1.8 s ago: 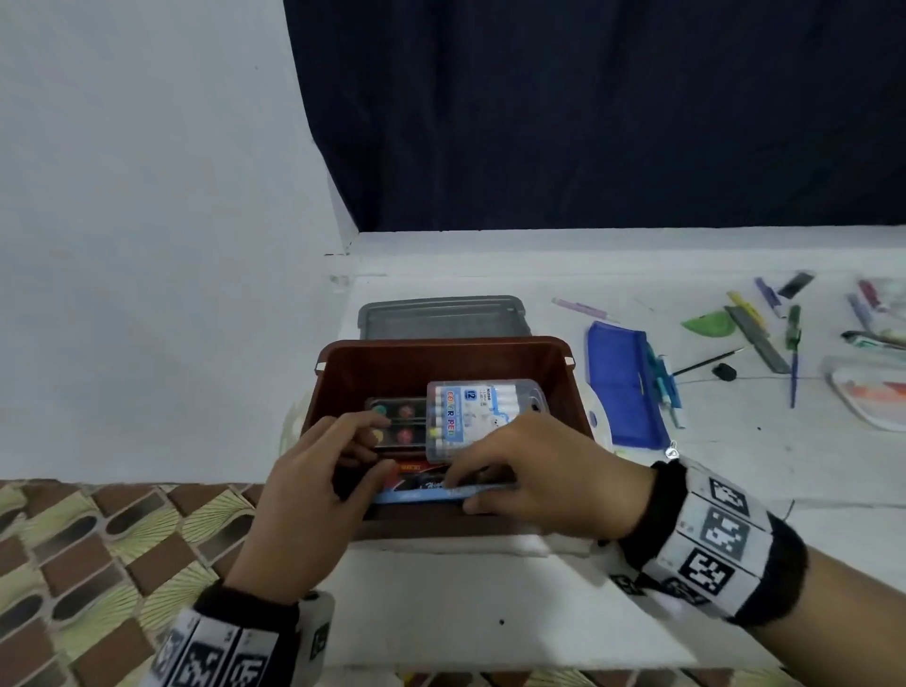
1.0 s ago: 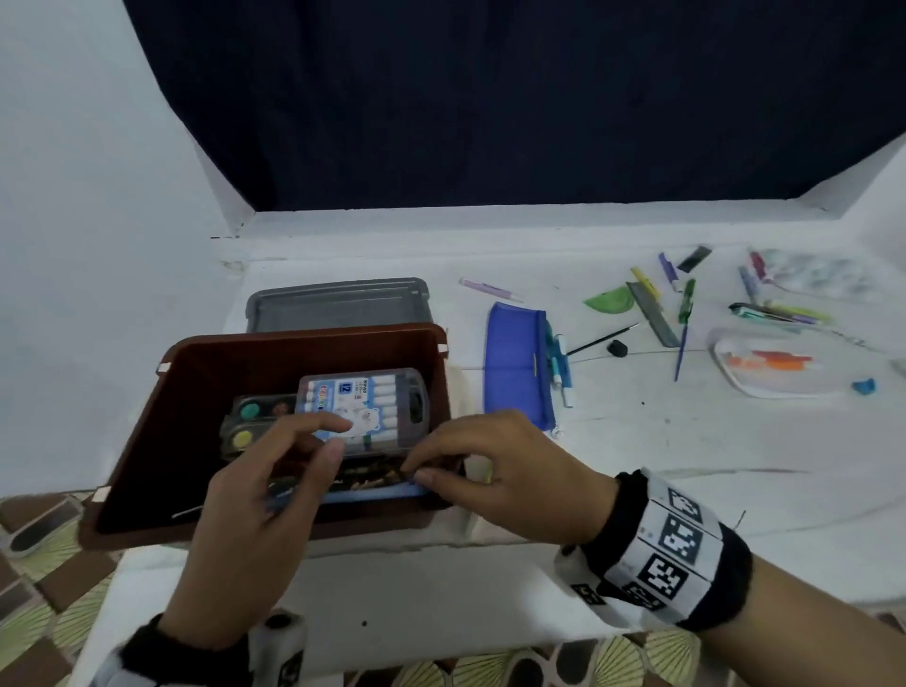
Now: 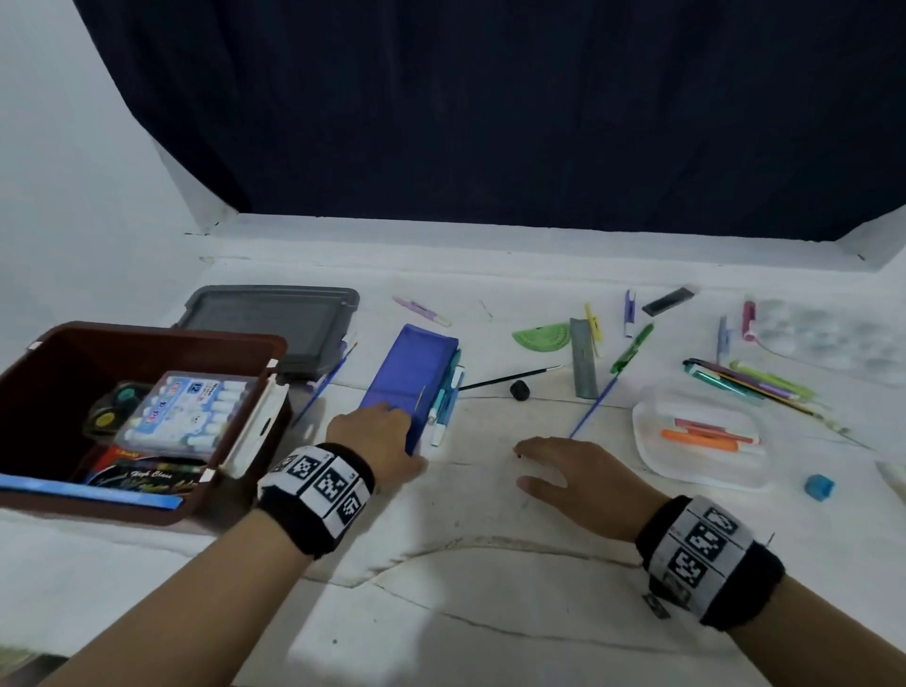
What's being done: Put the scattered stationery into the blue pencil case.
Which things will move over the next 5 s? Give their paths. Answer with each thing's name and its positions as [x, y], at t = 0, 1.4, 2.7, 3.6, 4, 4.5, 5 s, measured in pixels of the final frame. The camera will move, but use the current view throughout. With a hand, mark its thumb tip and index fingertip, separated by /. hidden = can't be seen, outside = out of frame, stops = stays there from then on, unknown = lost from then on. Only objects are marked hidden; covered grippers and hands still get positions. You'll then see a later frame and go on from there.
blue mesh pencil case: [411, 380] [484, 476] [604, 432] [762, 420] [779, 428] [785, 418] [763, 414]
small blue sharpener: [818, 486] [818, 486] hidden hidden [734, 429] [731, 429] [715, 435]
white and pale green pen: [841, 431] [841, 431] [841, 431] [841, 431] [841, 431] [841, 431] [863, 358]
left hand: [425, 458]/[402, 433] [417, 462]/[433, 469] [533, 434]/[565, 410] [726, 458]/[763, 414] [775, 453]/[788, 406] [785, 444]/[784, 396] [763, 439]/[763, 396]
right hand: [518, 474]/[513, 443] [571, 456]/[567, 454] [794, 412]/[780, 406] [898, 394]/outside outside [889, 448]/[900, 450] outside

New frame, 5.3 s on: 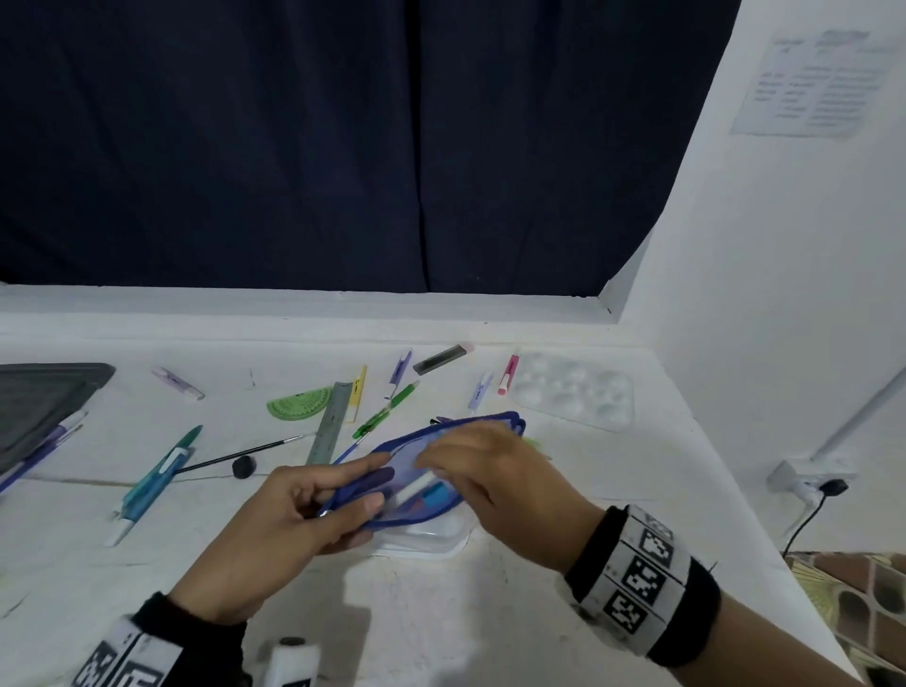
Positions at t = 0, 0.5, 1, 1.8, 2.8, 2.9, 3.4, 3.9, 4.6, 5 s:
blue mesh pencil case: [408, 472] [384, 432] [366, 434] [376, 450] [363, 438] [362, 439] [366, 450] [313, 428] [230, 431] [256, 429]
small blue sharpener: [436, 494] [392, 445] [373, 447] [385, 450] [362, 444] [362, 444] [335, 434] [308, 424] [228, 428] [250, 428]
white and pale green pen: [413, 489] [379, 461] [355, 467] [381, 464] [342, 465] hidden hidden hidden hidden hidden
purple pen: [491, 438] [491, 438] [488, 436] [398, 437] [383, 452] [385, 453] [404, 456] [346, 433] [273, 436] [292, 437]
yellow and black pencil: [481, 440] [481, 440] [481, 440] hidden [476, 439] [476, 415] [386, 451] [310, 440] [239, 444] [258, 444]
left hand: [373, 502]/[389, 459] [335, 451]/[340, 426] [303, 461]/[319, 427] [341, 474]/[351, 422] [319, 455]/[317, 423] [325, 461]/[320, 427] [320, 482]/[332, 432] [256, 452]/[269, 417] [161, 461]/[172, 429] [184, 464]/[199, 422]
right hand: [447, 468]/[419, 468] [525, 431]/[511, 418] [505, 446]/[506, 432] [430, 421]/[424, 418] [514, 444]/[516, 443] [511, 435]/[514, 438] [457, 431]/[432, 419] [395, 365]/[394, 371] [388, 406]/[384, 402] [403, 396]/[404, 402]

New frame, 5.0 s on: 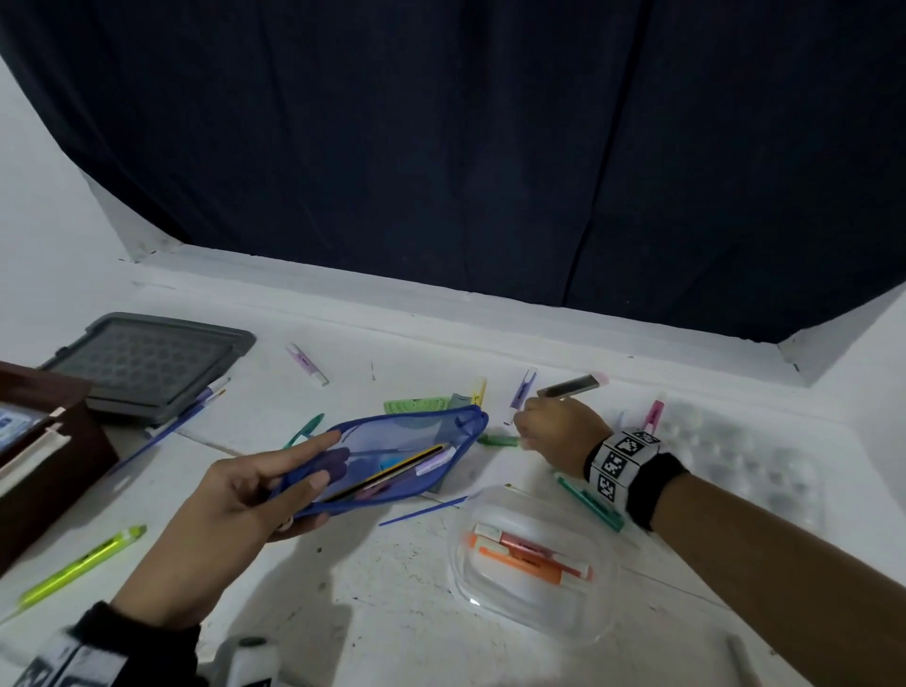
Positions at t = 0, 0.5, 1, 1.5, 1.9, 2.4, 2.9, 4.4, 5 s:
blue mesh pencil case: [391, 458] [426, 452] [430, 404] [392, 426] [365, 525] [266, 635] [131, 593] [199, 523] [203, 514]
small blue sharpener: [389, 462] [412, 435] [437, 407] [394, 426] [381, 522] hidden hidden hidden hidden
purple pen: [422, 469] [483, 458] hidden hidden hidden hidden hidden hidden hidden
yellow and black pencil: [389, 472] [414, 445] [440, 417] [406, 431] [395, 522] hidden hidden hidden hidden
green pen: [503, 441] [454, 454] [441, 421] [392, 445] [386, 540] [318, 642] [148, 612] [207, 544] [218, 536]
dark pencil lead case: [571, 385] [571, 385] [571, 385] [545, 372] [388, 439] [273, 650] [123, 601] [197, 523] [205, 517]
small black eraser: hidden hidden hidden hidden hidden hidden [352, 467] [182, 555] [196, 544]
grey-green ruler: [459, 402] [459, 402] [459, 402] [459, 402] [459, 402] [459, 402] [459, 402] [387, 430] [277, 406]
left hand: [319, 484]/[338, 440] [390, 471]/[404, 425] [402, 438]/[396, 391] [346, 450]/[348, 418] [310, 564]/[324, 508] outside/[245, 595] [47, 637]/[89, 570] [148, 521]/[174, 484] [154, 515]/[183, 475]
right hand: [529, 430]/[529, 435] [481, 429]/[472, 426] [557, 362]/[544, 357] [562, 391]/[558, 376] [423, 438]/[399, 432] [302, 546]/[288, 541] [349, 466]/[352, 467] [395, 472]/[389, 468] [326, 436]/[304, 407]

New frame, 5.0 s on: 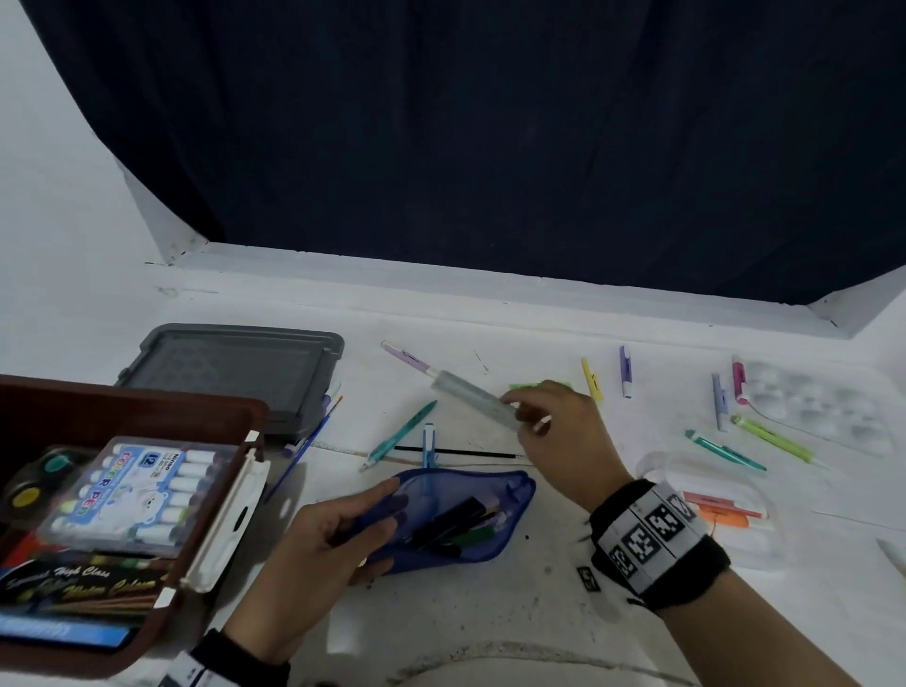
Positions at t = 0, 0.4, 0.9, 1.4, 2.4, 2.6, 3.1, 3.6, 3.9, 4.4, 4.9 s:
blue mesh pencil case: [442, 518] [428, 507] [445, 507] [444, 507] [432, 525] [425, 531] [422, 529] [450, 527] [474, 531] [474, 534] [504, 510]
green pen: [470, 537] [470, 528] [470, 517] [464, 521] hidden hidden hidden hidden hidden hidden hidden
small black eraser: [447, 550] [445, 545] [441, 539] [440, 540] [429, 558] hidden hidden hidden hidden hidden hidden
grey-green ruler: [481, 401] [430, 495] hidden hidden hidden hidden hidden hidden hidden hidden hidden
green protractor: [538, 387] [538, 387] [528, 394] [518, 402] [441, 531] [433, 537] [420, 543] [450, 542] hidden hidden hidden
teal pen: [401, 433] [401, 433] [401, 433] [401, 433] [401, 433] [401, 433] [403, 428] [458, 464] [466, 532] [449, 530] hidden
left hand: [390, 529]/[402, 484] [395, 535]/[403, 483] [389, 522]/[399, 482] [385, 526]/[398, 486] [375, 543]/[387, 500] [368, 550]/[381, 507] [361, 552]/[374, 510] [401, 559]/[415, 510] [449, 556]/[460, 505] [397, 588]/[419, 521] [416, 583]/[436, 555]
right hand: [529, 425]/[500, 400] [482, 491]/[451, 498] [511, 380]/[508, 366] [521, 407]/[526, 405] [423, 419]/[423, 427] [424, 404]/[412, 396] [429, 410]/[429, 413] [492, 449]/[485, 448] [492, 528]/[485, 520] [525, 496]/[483, 477] [402, 580]/[440, 570]

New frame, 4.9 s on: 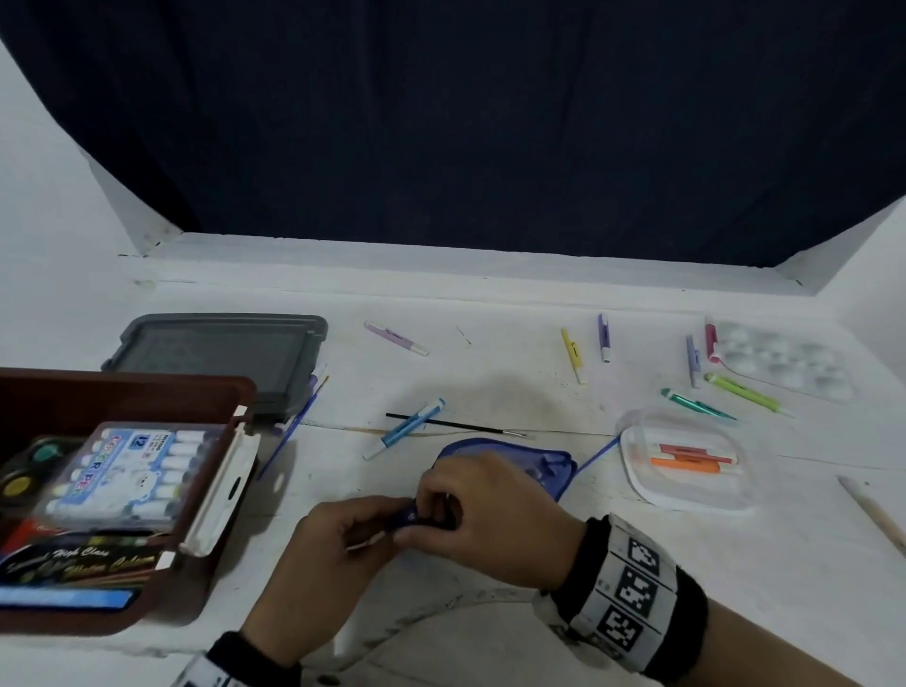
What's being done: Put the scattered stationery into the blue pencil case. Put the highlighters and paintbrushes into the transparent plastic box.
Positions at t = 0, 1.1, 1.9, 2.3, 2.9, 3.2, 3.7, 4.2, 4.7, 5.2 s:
blue mesh pencil case: [488, 465] [478, 534] [389, 494] [75, 453] outside outside outside [23, 556] [55, 565] [55, 565]
left hand: [408, 538]/[426, 510] [385, 539]/[409, 537] [187, 595]/[233, 566] outside outside outside outside outside outside/[30, 539] [411, 580]/[416, 565]
right hand: [393, 532]/[430, 523] [574, 491]/[566, 467] [458, 501]/[433, 501] [161, 456]/[161, 464] [59, 537]/[43, 523] [9, 542]/outside outside/[40, 600] [2, 595]/[15, 552] [27, 549]/[34, 544] [564, 554]/[549, 577]

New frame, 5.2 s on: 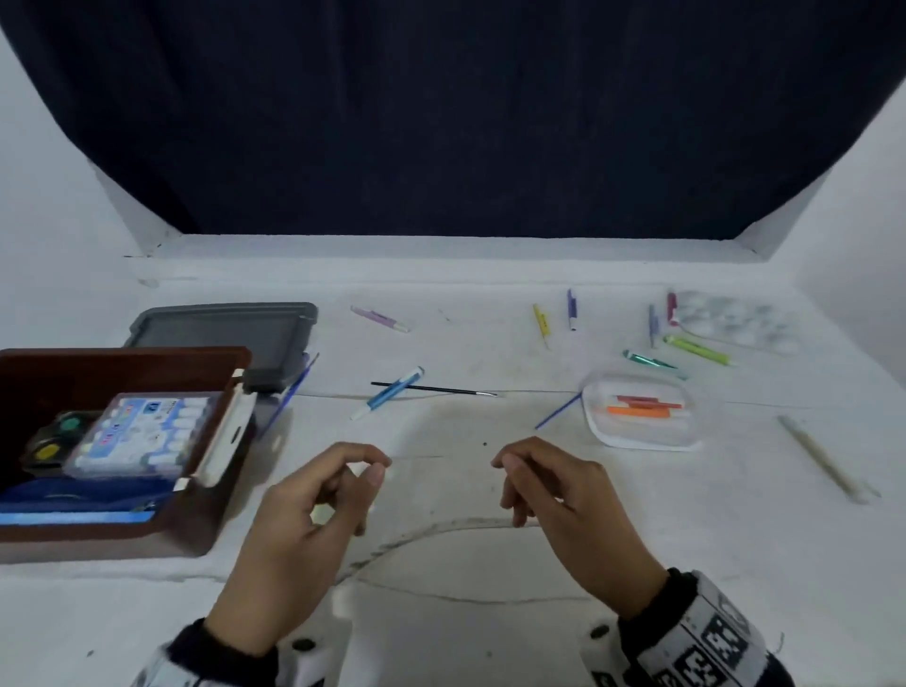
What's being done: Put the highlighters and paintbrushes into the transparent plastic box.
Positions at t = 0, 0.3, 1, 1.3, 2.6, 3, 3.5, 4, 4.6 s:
transparent plastic box: [641, 411] [641, 411] [637, 417] [602, 441] [607, 465] [599, 463] stops
beige highlighter: [824, 458] [824, 458] [824, 458] [824, 458] [764, 438] [629, 378] [598, 376] [620, 396] [611, 470]
blue highlighter: [392, 390] [392, 390] [392, 390] [392, 390] [392, 390] [392, 390] [410, 383] [487, 354] [549, 471]
left hand: [380, 472]/[387, 469] [514, 449]/[523, 443] [610, 372]/[604, 365] [572, 409]/[569, 401] [617, 441]/[602, 409] [459, 401]/[461, 374] [412, 388]/[406, 374] [498, 339]/[484, 309] [550, 469]/[557, 459]
right hand: [511, 460]/[498, 478] [670, 423]/[657, 434] [705, 373]/[695, 379] [681, 394]/[670, 402] [782, 446]/[764, 437] [662, 398]/[655, 387] [609, 369]/[607, 350] [635, 377]/[630, 369] [648, 455]/[635, 455]

